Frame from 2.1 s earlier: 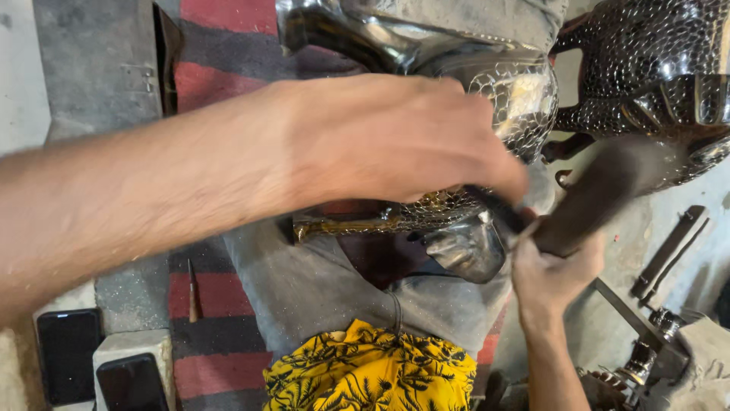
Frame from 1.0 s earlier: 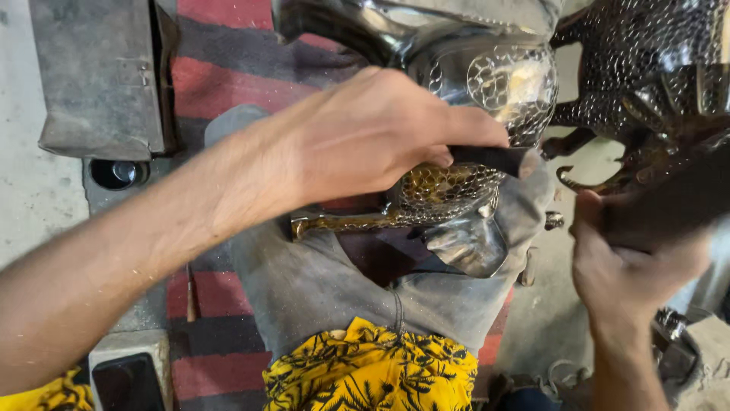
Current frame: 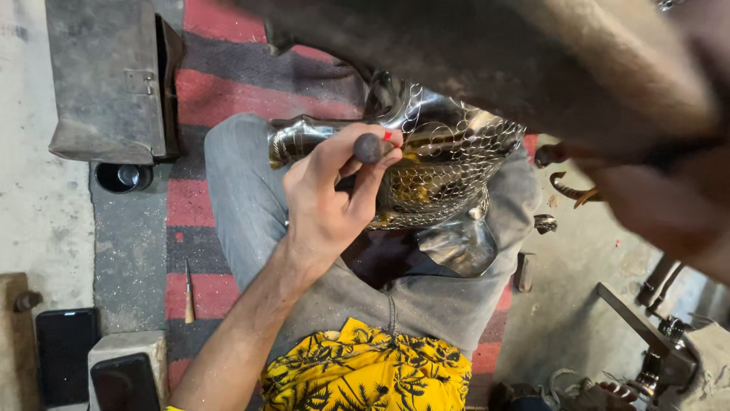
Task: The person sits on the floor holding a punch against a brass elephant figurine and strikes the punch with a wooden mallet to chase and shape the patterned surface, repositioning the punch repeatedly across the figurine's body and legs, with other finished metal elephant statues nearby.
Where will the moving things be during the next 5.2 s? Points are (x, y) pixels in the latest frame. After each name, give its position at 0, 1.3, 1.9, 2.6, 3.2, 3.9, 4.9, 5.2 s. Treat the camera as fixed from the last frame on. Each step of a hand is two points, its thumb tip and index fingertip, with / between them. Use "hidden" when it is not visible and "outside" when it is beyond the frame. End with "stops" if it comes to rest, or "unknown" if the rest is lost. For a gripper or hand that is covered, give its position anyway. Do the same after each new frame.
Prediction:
wooden mallet stick: (479, 63) (535, 139) (640, 144) (652, 267) outside outside (515, 49) (551, 50)
dark metal punch with red band: (374, 146) (425, 138) (465, 149) (468, 195) (370, 94) (428, 77) (474, 61) (502, 76)
left hand: (392, 153)/(378, 133) (425, 148)/(443, 112) (424, 156)/(457, 126) (425, 164)/(476, 182) (365, 124)/(372, 64) (439, 105)/(427, 55) (463, 89)/(460, 56) (476, 110)/(490, 62)
right hand: (580, 145)/(553, 109) (621, 183)/(647, 169) (563, 184)/(588, 179) (520, 201)/(531, 210) (650, 366)/(667, 377) (714, 127)/outside (652, 64)/(632, 24) (679, 45)/(635, 50)

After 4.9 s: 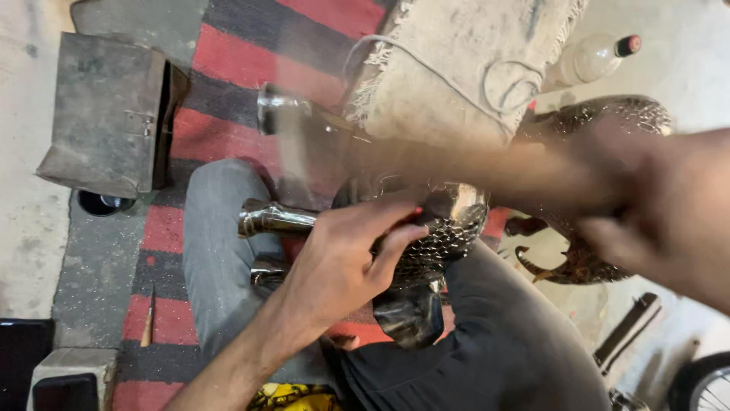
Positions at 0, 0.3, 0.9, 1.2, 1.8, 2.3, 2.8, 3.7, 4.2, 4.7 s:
wooden mallet stick: (479, 171) (514, 169) (481, 199) (544, 162) (630, 256) (630, 293) (552, 214) (453, 140) (474, 66) (446, 151)
dark metal punch with red band: (429, 207) (451, 222) (424, 225) (410, 226) (481, 257) (478, 268) (454, 228) (368, 199) (365, 193) (390, 200)
left hand: (416, 228)/(418, 200) (426, 244)/(442, 209) (421, 249)/(431, 219) (410, 242)/(417, 211) (434, 239)/(499, 249) (436, 247)/(499, 255) (424, 225)/(482, 198) (380, 220)/(372, 196) (383, 211)/(366, 184) (406, 215)/(400, 177)
right hand: (585, 217)/(573, 180) (611, 201)/(583, 185) (586, 255)/(573, 216) (565, 247)/(586, 224) (546, 233)/(561, 242) (546, 235)/(567, 245) (582, 249)/(597, 236) (571, 192)/(548, 158) (532, 165)/(514, 121) (573, 182)/(557, 152)

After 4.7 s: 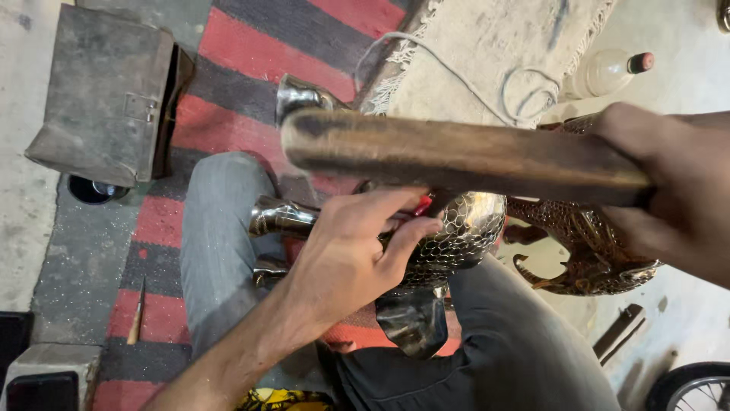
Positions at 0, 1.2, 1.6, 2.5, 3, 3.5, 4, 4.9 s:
wooden mallet stick: (468, 156) (659, 305) (665, 256) (390, 94) (387, 199) (433, 197) (643, 239) (653, 280)
dark metal punch with red band: (420, 204) (498, 266) (489, 232) (396, 208) (394, 235) (439, 242) (488, 250) (488, 270)
left hand: (435, 221)/(431, 181) (447, 257)/(519, 261) (434, 219)/(513, 216) (406, 227)/(396, 201) (399, 240)/(386, 224) (399, 240)/(382, 224) (446, 256)/(508, 240) (437, 252)/(497, 260)
right hand: (599, 195)/(585, 164) (573, 248)/(574, 253) (582, 251)/(591, 252) (581, 200)/(558, 164) (533, 216)/(517, 166) (574, 213)/(544, 187) (546, 224)/(574, 225) (565, 242)/(589, 236)

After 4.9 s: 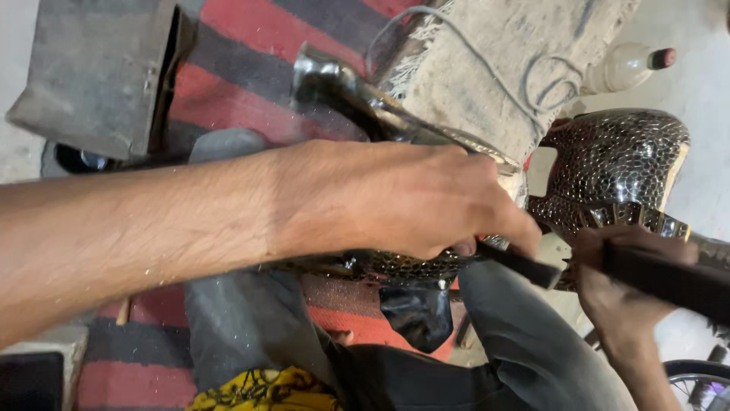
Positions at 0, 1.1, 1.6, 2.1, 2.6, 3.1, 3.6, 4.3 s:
wooden mallet stick: (673, 280) (462, 147) (589, 103) (688, 279) (653, 344) (637, 343) (580, 229) (491, 165)
dark metal punch with red band: (516, 263) (406, 204) (444, 182) (510, 244) (505, 276) (497, 296) (478, 241) hidden
left hand: (461, 242)/(525, 252) (418, 228)/(404, 196) (439, 215)/(449, 162) (468, 259)/(533, 229) (455, 260)/(523, 266) (451, 256)/(518, 291) (452, 243)/(506, 223) (417, 217)/(417, 193)
right hand: (582, 237)/(607, 233) (625, 212)/(613, 181) (592, 213)/(633, 169) (594, 253)/(627, 250) (568, 243)/(608, 247) (586, 227)/(597, 245) (601, 253)/(621, 246) (647, 234)/(640, 188)

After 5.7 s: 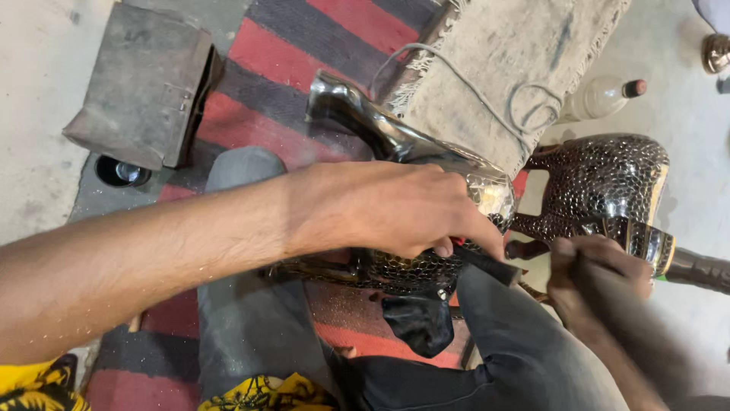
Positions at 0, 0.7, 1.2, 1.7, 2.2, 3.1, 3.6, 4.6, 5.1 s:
wooden mallet stick: (639, 331) (672, 187) (484, 220) (475, 199) (658, 182) (541, 303) (557, 241) (521, 214) (573, 202)
dark metal punch with red band: (485, 263) (458, 231) (457, 229) (455, 226) (454, 224) (474, 275) (486, 263) (447, 227) (426, 208)
left hand: (440, 247)/(503, 256) (436, 247)/(470, 220) (415, 238)/(422, 207) (413, 232)/(407, 210) (435, 240)/(455, 206) (437, 253)/(495, 267) (441, 245)/(485, 241) (423, 246)/(434, 223) (430, 230)/(440, 197)
right hand: (555, 238)/(597, 246) (579, 257)/(590, 241) (592, 255)/(609, 216) (581, 259)/(601, 220) (605, 262)/(622, 250) (546, 231)/(577, 239) (542, 233)/(561, 231) (599, 258)/(637, 229) (580, 265)/(612, 244)

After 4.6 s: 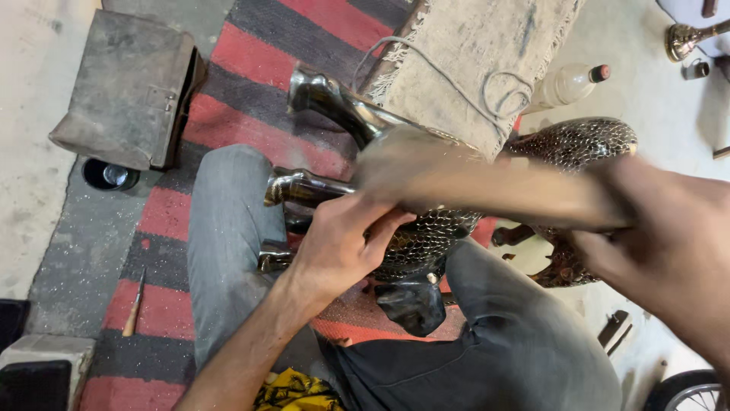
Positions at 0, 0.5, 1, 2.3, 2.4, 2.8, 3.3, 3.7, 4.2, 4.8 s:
wooden mallet stick: (496, 186) (543, 172) (626, 236) (616, 233) (636, 230) (548, 219) (583, 300) (604, 250) (620, 251) (571, 224)
dark metal punch with red band: (426, 198) (404, 180) (468, 219) (496, 188) (496, 192) (495, 205) (495, 233) (498, 197) (499, 224) (490, 192)
left hand: (406, 221)/(414, 197) (410, 202)/(417, 168) (433, 224)/(480, 211) (466, 202)/(506, 172) (458, 206)/(499, 179) (455, 197)/(501, 194) (449, 212)/(495, 225) (467, 210)/(522, 191) (460, 218)/(522, 221) (449, 185)/(505, 178)
right hand: (569, 221)/(601, 190) (554, 231)/(580, 208) (539, 237)/(555, 229) (559, 242)/(569, 237) (574, 235)/(577, 240) (533, 231)/(555, 211) (543, 227)/(531, 234) (535, 230)/(562, 233) (578, 212)/(607, 221) (542, 222)/(551, 225)

